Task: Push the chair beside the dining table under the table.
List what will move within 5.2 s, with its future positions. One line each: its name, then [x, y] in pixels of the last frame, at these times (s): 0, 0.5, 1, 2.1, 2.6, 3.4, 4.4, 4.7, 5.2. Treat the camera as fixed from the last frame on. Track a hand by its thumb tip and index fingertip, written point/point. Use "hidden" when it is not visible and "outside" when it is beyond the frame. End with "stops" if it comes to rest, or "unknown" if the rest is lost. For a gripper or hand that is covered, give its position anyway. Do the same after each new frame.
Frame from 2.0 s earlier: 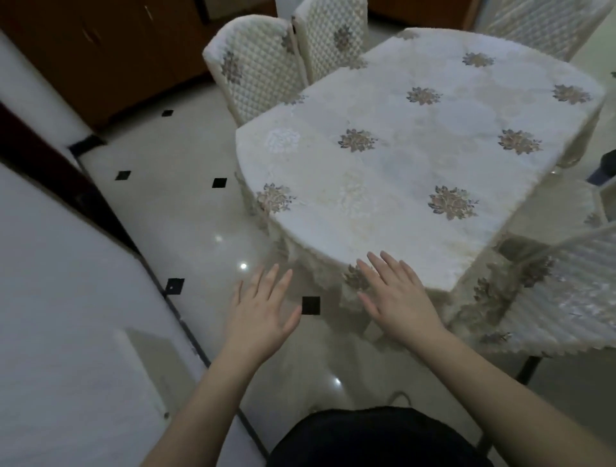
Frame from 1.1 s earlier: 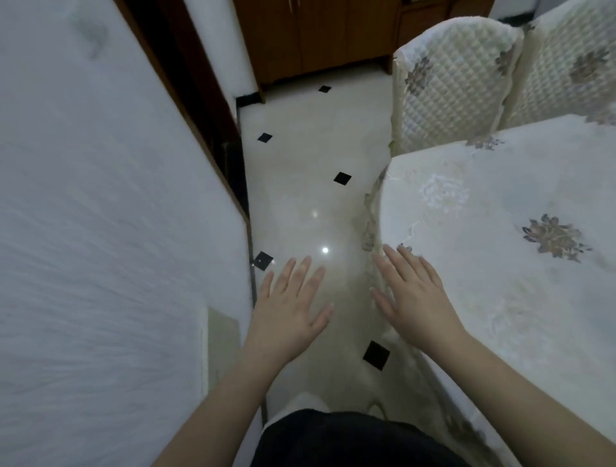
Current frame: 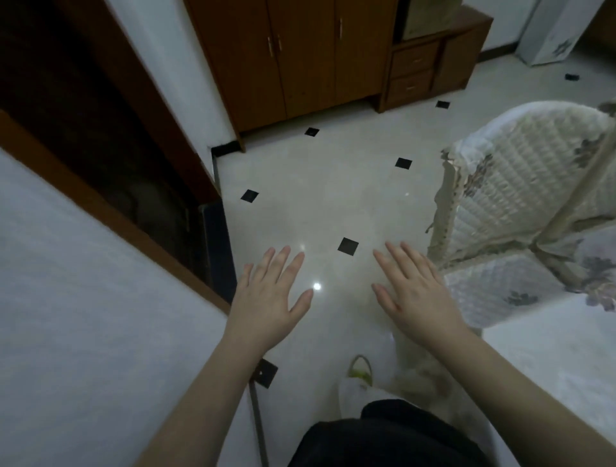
left hand: [310, 290]/[300, 253] [326, 158]/[319, 138] [339, 80]/[342, 69] [502, 0]/outside outside outside outside outside outside
right hand: [376, 284]/[381, 255] [359, 154]/[364, 141] [371, 85]/[380, 79] [523, 10]/[538, 9] outside outside outside outside outside

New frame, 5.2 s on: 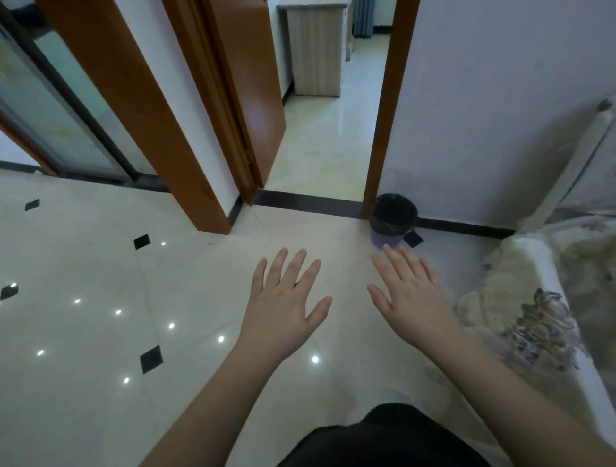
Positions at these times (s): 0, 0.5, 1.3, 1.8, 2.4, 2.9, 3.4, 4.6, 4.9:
dining chair with cream quilted cover: [580, 178] [580, 178] [580, 178] [580, 178] [580, 178] [612, 182] [602, 190] outside outside
left hand: [329, 294]/[318, 254] [420, 155]/[415, 139] [518, 78]/[522, 73] outside outside outside outside outside outside
right hand: [371, 282]/[378, 253] [451, 157]/[460, 150] [556, 74]/[577, 76] outside outside outside outside outside outside

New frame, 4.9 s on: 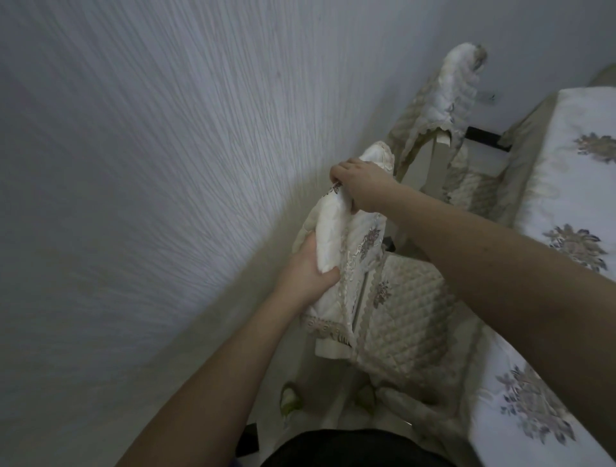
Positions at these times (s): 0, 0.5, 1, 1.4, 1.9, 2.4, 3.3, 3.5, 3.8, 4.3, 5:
dining chair with cream quilted cover: [366, 274] [387, 263] [398, 265] [398, 268] [398, 258] [398, 255] [393, 252] [393, 251] [393, 251] [390, 262] outside
left hand: [342, 268]/[329, 227] [369, 247]/[357, 211] [378, 249]/[368, 213] [381, 256]/[364, 218] [383, 259]/[364, 220] [375, 273]/[353, 245] [373, 260]/[353, 231] [373, 262]/[353, 235] [373, 261]/[353, 229] [378, 262]/[352, 240] outside
right hand: [352, 212]/[337, 182] [381, 199]/[370, 167] [395, 201]/[383, 172] [394, 197]/[380, 177] [417, 252]/[425, 217] [337, 330]/[381, 272] [340, 315]/[378, 271] [339, 316]/[376, 271] [336, 315]/[379, 273] [408, 389]/[447, 362] outside

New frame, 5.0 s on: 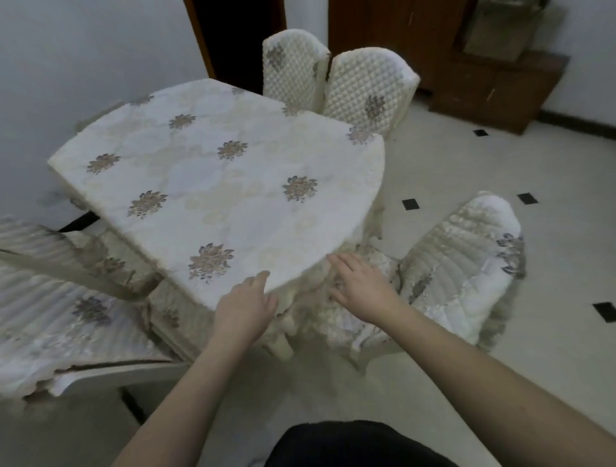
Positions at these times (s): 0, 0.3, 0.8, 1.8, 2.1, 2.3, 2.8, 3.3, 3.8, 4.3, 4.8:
dining chair with cream quilted cover: [438, 284] [438, 284] [416, 303] [384, 302] [380, 306] [377, 304] [373, 300] [370, 299] [372, 298] [370, 296] [366, 307]
left hand: [274, 287]/[266, 267] [391, 279]/[380, 260] [440, 248]/[426, 231] [463, 326]/[446, 314] [453, 330]/[436, 321] [451, 330]/[433, 318] [445, 329]/[428, 318] [440, 332]/[422, 320] [445, 331]/[435, 313] [447, 331]/[438, 318] [446, 333]/[437, 321]
right hand: [329, 284]/[330, 250] [446, 256]/[440, 229] [507, 237]/[490, 212] [497, 239]/[483, 226] [496, 244]/[485, 231] [499, 244]/[489, 231] [493, 239]/[482, 226] [495, 242]/[483, 229] [502, 240]/[490, 230] [494, 246]/[483, 231] [491, 244]/[480, 229]

